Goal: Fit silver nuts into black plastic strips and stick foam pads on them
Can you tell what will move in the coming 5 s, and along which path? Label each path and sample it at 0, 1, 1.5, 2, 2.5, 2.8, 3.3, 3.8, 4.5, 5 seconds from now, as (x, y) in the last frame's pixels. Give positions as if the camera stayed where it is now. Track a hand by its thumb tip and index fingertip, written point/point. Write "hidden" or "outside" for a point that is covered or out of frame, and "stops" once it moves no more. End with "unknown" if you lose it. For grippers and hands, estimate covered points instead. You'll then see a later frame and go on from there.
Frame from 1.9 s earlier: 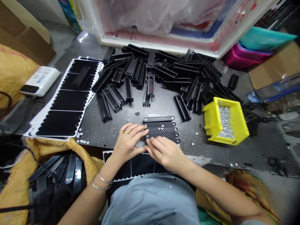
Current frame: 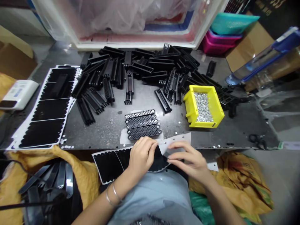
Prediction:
white backing sheet of black foam pads: (152, 161) (145, 159) (145, 159) (151, 160) (154, 159) (145, 157) (145, 157) (145, 157) (150, 155) (147, 156)
black foam pad: (163, 150) (137, 138) (142, 135) stops
black foam pad: hidden hidden hidden (159, 156) (173, 154) (134, 134) (140, 132) stops
black foam pad: hidden hidden hidden hidden hidden hidden hidden hidden (159, 158) (134, 129)
left hand: (156, 144)/(158, 146) (128, 137)/(128, 141) (127, 137)/(127, 141) (149, 154)/(154, 149) (147, 155)/(152, 152) (123, 136)/(125, 135) (127, 132)/(127, 136) (126, 133)/(126, 136) (144, 144)/(147, 145) (123, 129)/(125, 129)
right hand: (175, 157)/(172, 156) (139, 141)/(135, 138) (156, 133)/(152, 132) (160, 152)/(154, 146) (170, 147)/(169, 141) (132, 136)/(130, 133) (142, 132)/(140, 129) (157, 130)/(152, 125) (165, 160)/(164, 156) (131, 130)/(128, 128)

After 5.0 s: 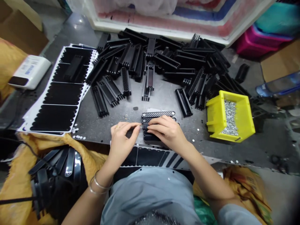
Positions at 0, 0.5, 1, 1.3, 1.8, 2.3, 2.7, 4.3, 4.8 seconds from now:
white backing sheet of black foam pads: (157, 158) (157, 158) (157, 158) (163, 159) (165, 158) (154, 158) stops
black foam pad: hidden hidden hidden hidden (188, 170) (150, 123) (157, 123) hidden hidden
left hand: (139, 128)/(141, 128) (142, 125)/(142, 129) (142, 124)/(140, 128) (151, 150)/(153, 146) (154, 151)/(158, 148) (139, 120)/(141, 122) (141, 120)/(140, 123) unknown
right hand: (149, 130)/(145, 128) (154, 130)/(152, 127) (171, 125)/(168, 125) (175, 155)/(170, 150) (187, 165)/(187, 157) (148, 123)/(145, 124) (161, 122)/(156, 119) unknown

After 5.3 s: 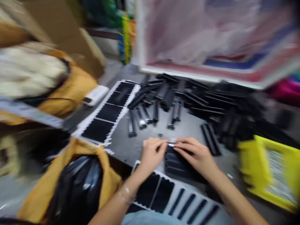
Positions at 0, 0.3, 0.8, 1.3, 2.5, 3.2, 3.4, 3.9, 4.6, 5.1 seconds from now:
white backing sheet of black foam pads: (172, 198) (172, 198) (172, 198) (172, 198) (172, 198) (176, 198) (185, 208) (189, 205) (180, 198) (180, 198)
row of black lattice plastic strips: (180, 161) (180, 161) (180, 161) (180, 161) (181, 158) (188, 158) stops
black foam pad: (172, 145) (175, 144) (176, 145) (183, 145) hidden hidden hidden hidden hidden hidden
black foam pad: hidden hidden hidden hidden hidden outside outside (260, 219) (179, 169) (185, 170)
left hand: (168, 145)/(174, 145) (167, 143)/(172, 142) (169, 141)/(172, 144) (169, 140)/(171, 143) (174, 187)/(164, 136) (221, 215)/(226, 204) (212, 197)/(210, 205) (197, 187)/(204, 183) (168, 163)/(168, 166) (168, 163)/(166, 168)
right hand: (178, 149)/(174, 148) (176, 147)/(173, 146) (182, 148)/(178, 147) (197, 146)/(194, 146) (174, 179)/(181, 139) (237, 221)/(224, 211) (223, 217)/(217, 205) (245, 208)/(248, 192) (180, 174)/(174, 170) (207, 178)/(203, 176)

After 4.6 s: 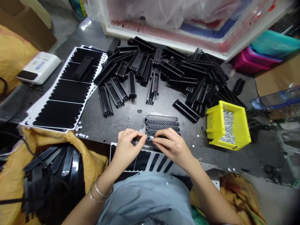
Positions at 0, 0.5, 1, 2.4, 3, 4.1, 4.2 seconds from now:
black foam pad: (155, 139) (160, 139) (163, 139) (160, 139) stops
left hand: (145, 137)/(146, 139) (145, 137)/(143, 141) (146, 137)/(145, 138) (136, 177)/(141, 180) (129, 173)/(130, 173) (185, 197)/(189, 194) (177, 185)/(181, 183)
right hand: (155, 143)/(151, 141) (178, 140)/(174, 139) (165, 205)/(156, 191) (170, 189)/(164, 192) (160, 173)/(154, 172) (214, 178)/(205, 185) (239, 181)/(225, 182)

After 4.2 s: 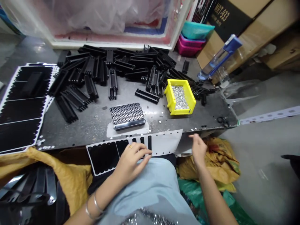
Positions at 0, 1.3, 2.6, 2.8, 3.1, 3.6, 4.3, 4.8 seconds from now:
white backing sheet of black foam pads: (137, 144) (137, 147) (126, 146) (126, 146) (126, 146) (126, 146) (138, 145) (141, 143)
black foam pad: hidden hidden (125, 139) (128, 120) (121, 124) (128, 125) stops
left hand: (148, 157)/(152, 155) (126, 148)/(130, 135) (104, 124)/(105, 124) (100, 125)/(101, 124) (109, 125)/(112, 126) (113, 124)/(114, 128) (136, 140)/(138, 133) (135, 133)/(136, 138)
right hand: (198, 136)/(192, 143) (154, 135)/(148, 128) (123, 131)/(111, 121) (127, 122)/(116, 111) (118, 126)/(116, 125) (132, 121)/(129, 119) (149, 136)/(142, 134) (147, 139)/(141, 136)

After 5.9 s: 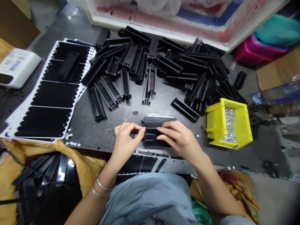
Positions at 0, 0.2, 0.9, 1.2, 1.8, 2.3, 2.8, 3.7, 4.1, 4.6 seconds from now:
white backing sheet of black foam pads: (158, 165) (158, 165) (173, 168) (170, 168) (170, 167) (170, 167) (170, 167) (195, 154) (189, 156) (171, 169)
black foam pad: (161, 165) (161, 165) (161, 165) (164, 172) (149, 125) (154, 125) (159, 124) (162, 125) stops
black foam pad: hidden hidden hidden hidden hidden hidden hidden (220, 180) (238, 164) (203, 152)
left hand: (143, 129)/(142, 134) (143, 129)/(142, 134) (159, 161)/(169, 156) (158, 160)/(169, 156) (136, 127)/(139, 123) (145, 123)/(142, 127) (143, 124)/(141, 127) (155, 149)/(157, 132) (153, 145)/(161, 136) (156, 168)/(162, 163)
right hand: (160, 136)/(156, 131) (175, 132)/(171, 131) (178, 161)/(172, 156) (177, 175)/(175, 175) (150, 129)/(146, 127) (160, 129)/(157, 126) (180, 130)/(175, 126) (246, 189)/(227, 179) (272, 194)/(252, 169) (189, 153)/(204, 136)

